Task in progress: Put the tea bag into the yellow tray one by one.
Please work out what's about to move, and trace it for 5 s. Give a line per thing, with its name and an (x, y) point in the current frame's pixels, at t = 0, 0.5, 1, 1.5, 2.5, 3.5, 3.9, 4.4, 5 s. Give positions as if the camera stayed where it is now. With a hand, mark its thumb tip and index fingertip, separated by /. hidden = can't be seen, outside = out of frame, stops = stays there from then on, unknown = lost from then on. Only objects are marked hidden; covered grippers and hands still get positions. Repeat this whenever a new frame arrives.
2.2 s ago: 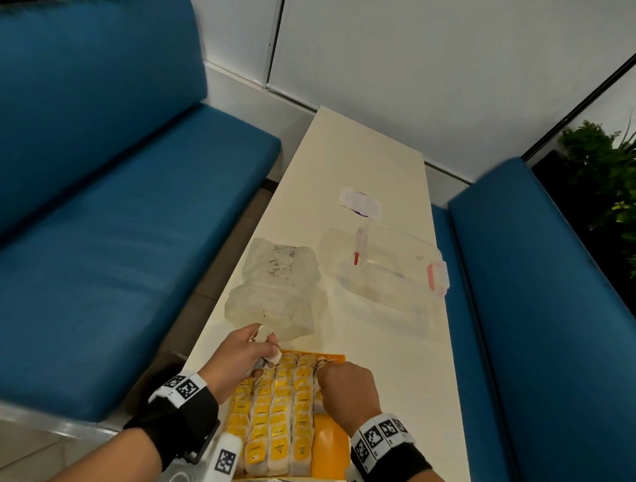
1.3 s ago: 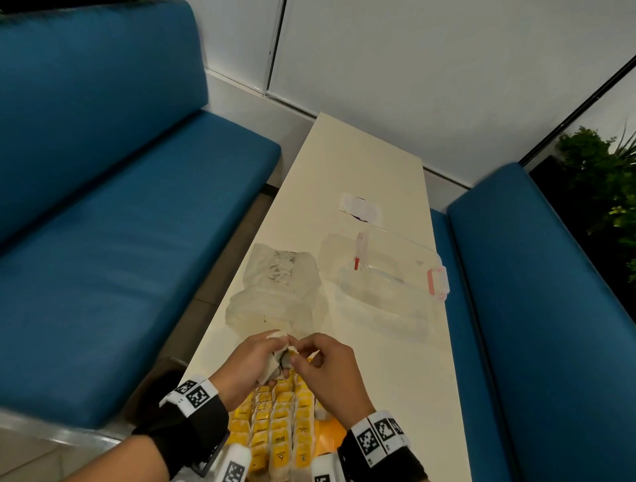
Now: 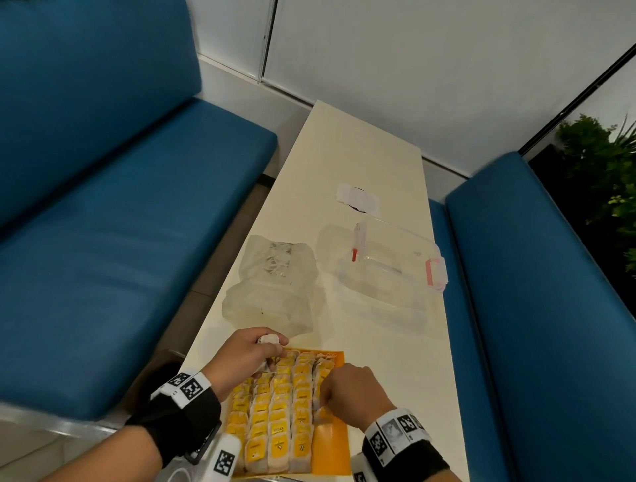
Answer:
bunch of white tea bags: (268, 343) (269, 352) (272, 368) (279, 371) (267, 347) (258, 365) (267, 374) hidden hidden
tea bag with yellow tag: hidden hidden (289, 355) (296, 358) (321, 411) (320, 416) stops
tea bag with yellow tag: hidden hidden hidden hidden hidden hidden (283, 361) (301, 354) (323, 380)
left hand: (280, 348)/(288, 345) (280, 325)/(291, 344) (282, 312)/(307, 356) (298, 354)/(304, 350) (284, 346)/(288, 345) (258, 310)/(289, 337) (283, 319)/(308, 346) (299, 362)/(295, 363) (291, 354)/(289, 339)
right hand: (332, 394)/(323, 399) (331, 381)/(322, 379) (293, 356)/(287, 341) (305, 356)/(305, 356) (340, 412)/(325, 418) (317, 373)/(313, 375) (288, 354)/(282, 351) (308, 350)/(301, 337) (332, 383)/(319, 388)

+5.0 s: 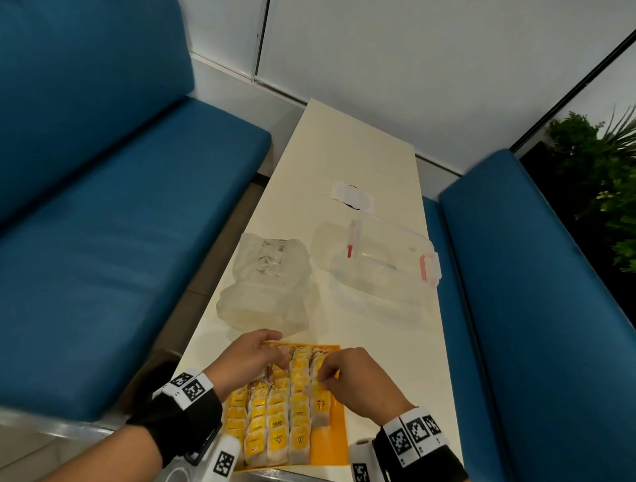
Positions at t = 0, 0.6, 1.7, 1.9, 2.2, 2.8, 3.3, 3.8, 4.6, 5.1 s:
tea bag with yellow tag: (320, 375) (318, 423) (320, 423) (320, 423) (320, 423) (320, 423) hidden hidden hidden hidden
tea bag with yellow tag: hidden hidden (282, 361) (286, 353) (315, 360) (310, 367) (325, 423) (319, 439) hidden hidden
left hand: (288, 350)/(286, 335) (288, 350)/(287, 337) (284, 311)/(312, 338) (278, 312)/(305, 346) (291, 334)/(295, 345) (311, 373)/(307, 371) (298, 364)/(291, 332) (294, 361)/(289, 333) (284, 327)/(293, 337) (274, 315)/(293, 338)
right hand: (329, 377)/(316, 382) (330, 403)/(325, 404) (284, 362)/(279, 360) (296, 356)/(295, 354) (326, 356)/(315, 354) (323, 358)/(313, 358) (340, 410)/(326, 415) (328, 406)/(322, 403) (323, 427)/(326, 440) (320, 420)/(317, 431)

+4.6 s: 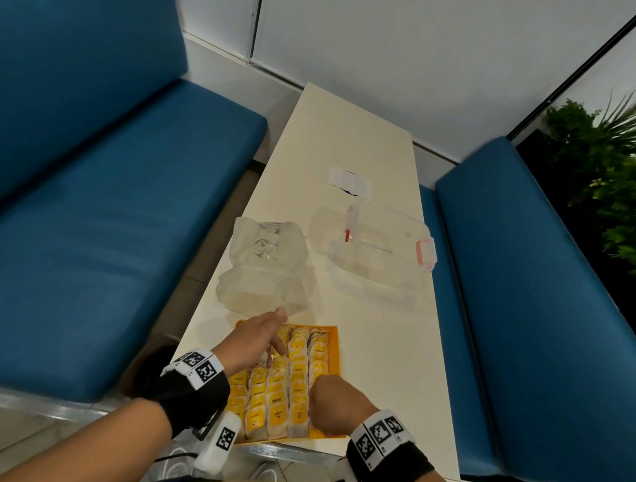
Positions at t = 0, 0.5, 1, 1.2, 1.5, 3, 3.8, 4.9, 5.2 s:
tea bag with yellow tag: hidden hidden (284, 349) (292, 347) (291, 340) (325, 421) (317, 419) (321, 412) (321, 412)
left hand: (284, 308)/(291, 318) (274, 295)/(292, 319) (290, 305)/(304, 335) (296, 345)/(297, 342) (291, 355)/(292, 331) (290, 350)/(283, 310) (289, 341)/(285, 314) (280, 340)/(289, 316) (298, 356)/(307, 337)
right hand: (321, 403)/(324, 415) (319, 396)/(316, 406) (291, 349)/(286, 348) (290, 337)/(293, 338) (298, 353)/(278, 328) (338, 402)/(327, 409) (326, 388)/(318, 390) (290, 346)/(280, 327) (302, 343)/(304, 339)

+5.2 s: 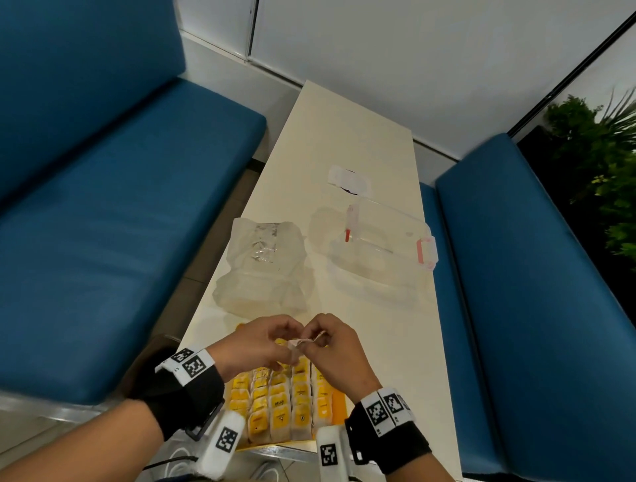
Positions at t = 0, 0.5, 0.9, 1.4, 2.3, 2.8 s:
tea bag with yellow tag: (298, 348) (300, 339) (315, 342) (324, 418) (324, 421) (325, 423)
left hand: (299, 359)/(307, 340) (299, 338)/(306, 339) (310, 351)/(310, 343) (244, 355)/(241, 348) (242, 355)/(244, 347) (239, 364)/(233, 346)
right hand: (303, 345)/(305, 342) (305, 325)/(309, 333) (311, 348)/(315, 341) (337, 401)/(327, 408) (323, 417)/(323, 426) (345, 360)/(351, 349)

